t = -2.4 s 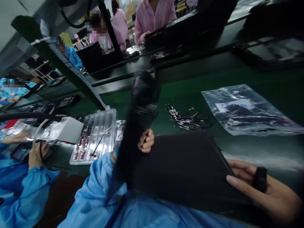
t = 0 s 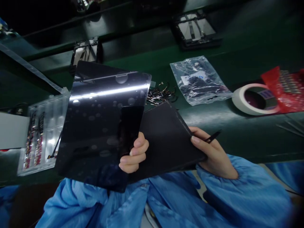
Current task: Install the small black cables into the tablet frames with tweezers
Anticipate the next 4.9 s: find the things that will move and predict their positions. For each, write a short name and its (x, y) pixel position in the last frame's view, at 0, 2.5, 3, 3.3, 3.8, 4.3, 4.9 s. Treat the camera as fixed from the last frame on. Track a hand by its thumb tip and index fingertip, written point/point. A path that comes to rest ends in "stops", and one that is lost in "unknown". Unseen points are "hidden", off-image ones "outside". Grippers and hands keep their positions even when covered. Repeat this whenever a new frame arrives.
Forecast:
tablet frame with glossy screen: (105, 127) (100, 47) stops
tablet frame with glossy screen: (196, 29) (153, 32) (134, 140) (139, 157) (143, 158) stops
black tweezers: (212, 137) hidden (264, 111) (253, 106) (239, 99) (235, 96) (243, 96)
small black flex cable: (56, 146) (99, 117) (64, 128) (78, 128) (98, 127) (104, 124) hidden
left hand: (145, 126)/(136, 147) (101, 115)/(105, 108) (97, 135)/(91, 126) (114, 140)/(108, 131) (98, 124)/(102, 126) (114, 131)/(109, 129) (102, 133)/(102, 134)
right hand: (188, 135)/(181, 132) (168, 43)/(179, 45) (256, 103)/(248, 108) (279, 91)/(246, 100) (215, 97)/(219, 95) (214, 96)/(213, 94) (221, 94)/(220, 94)

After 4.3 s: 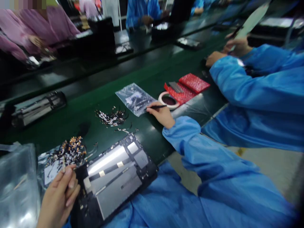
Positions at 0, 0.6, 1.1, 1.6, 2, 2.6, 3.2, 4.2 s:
black tweezers: (157, 107) (160, 106) (158, 107) (158, 107) (157, 111) (94, 147) (91, 151) (94, 149)
small black flex cable: (64, 167) hidden hidden hidden hidden (63, 175) (71, 170) (72, 170)
left hand: (77, 169)/(77, 169) (64, 177)/(67, 178) (69, 174)/(71, 172) (66, 180)/(68, 178) (66, 185)/(67, 178) (83, 171)/(81, 158) (88, 162)/(89, 159) (87, 161)/(88, 162)
right hand: (148, 110)/(148, 109) (149, 109)/(151, 108) (148, 109)/(149, 108) (146, 109)/(149, 108) (149, 113)/(149, 111) (82, 154)/(93, 149) (87, 148)/(94, 149) (88, 151)/(96, 149)

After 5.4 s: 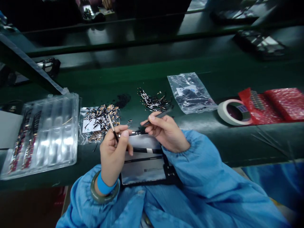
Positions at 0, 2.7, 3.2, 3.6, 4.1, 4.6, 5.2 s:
black tweezers: (158, 117) hidden hidden hidden (147, 146) (148, 151) (173, 123)
small black flex cable: (114, 129) hidden hidden hidden hidden hidden (88, 142)
left hand: (127, 131)/(125, 128) (149, 153)/(148, 163) (131, 132)/(136, 132) (132, 128)/(133, 130) (133, 131)/(133, 136) (132, 134)/(134, 137) (86, 143)/(92, 145)

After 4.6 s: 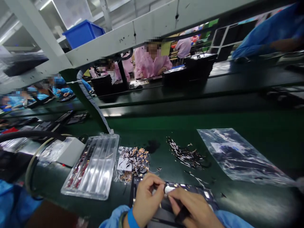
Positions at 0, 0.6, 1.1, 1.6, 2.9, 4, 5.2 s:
black tweezers: (181, 212) (208, 185) (202, 187) (212, 186) hidden hidden hidden
small black flex cable: hidden (125, 177) (193, 193) (197, 187) (169, 183) (173, 184) (178, 184)
left hand: (163, 184)/(165, 188) (125, 177)/(127, 182) (118, 173)/(122, 176) (58, 220)/(52, 219) (164, 195)/(166, 193) (159, 187)/(171, 188) (162, 194)/(173, 190)
right hand: (173, 197)/(170, 202) (188, 174)/(192, 178) (186, 177)/(187, 179) (190, 177)/(192, 180) (180, 195)/(177, 194) (179, 194)/(178, 194) (193, 200)/(186, 194)

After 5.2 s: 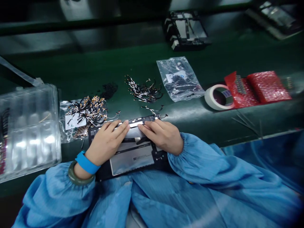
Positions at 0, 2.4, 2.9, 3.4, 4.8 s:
tablet frame with glossy screen: (131, 149) hidden (117, 146) (125, 87) (14, 9)
black foam pad: hidden (147, 138) (153, 147) (148, 112) hidden
black tweezers: hidden (181, 139) (180, 139) (192, 85) (146, 104)
right hand: (145, 129)/(140, 127) (166, 144)/(155, 138) (166, 138)/(155, 135) (161, 74)/(166, 81) (139, 105)/(134, 105)

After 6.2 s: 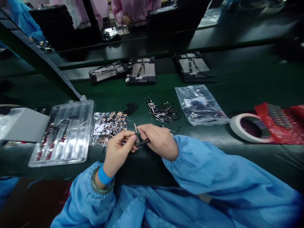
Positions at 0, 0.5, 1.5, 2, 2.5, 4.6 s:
tablet frame with glossy screen: (192, 66) (192, 66) hidden hidden hidden (145, 160)
black tweezers: (143, 142) (140, 151) hidden hidden hidden (250, 125)
small black flex cable: (136, 131) (132, 126) (18, 183) (9, 218) (108, 146) (113, 138)
left hand: (137, 136)/(136, 135) (135, 136)/(137, 134) (30, 189)/(30, 188) (17, 208)/(11, 214) (106, 139)/(109, 132) (117, 133)/(122, 138)

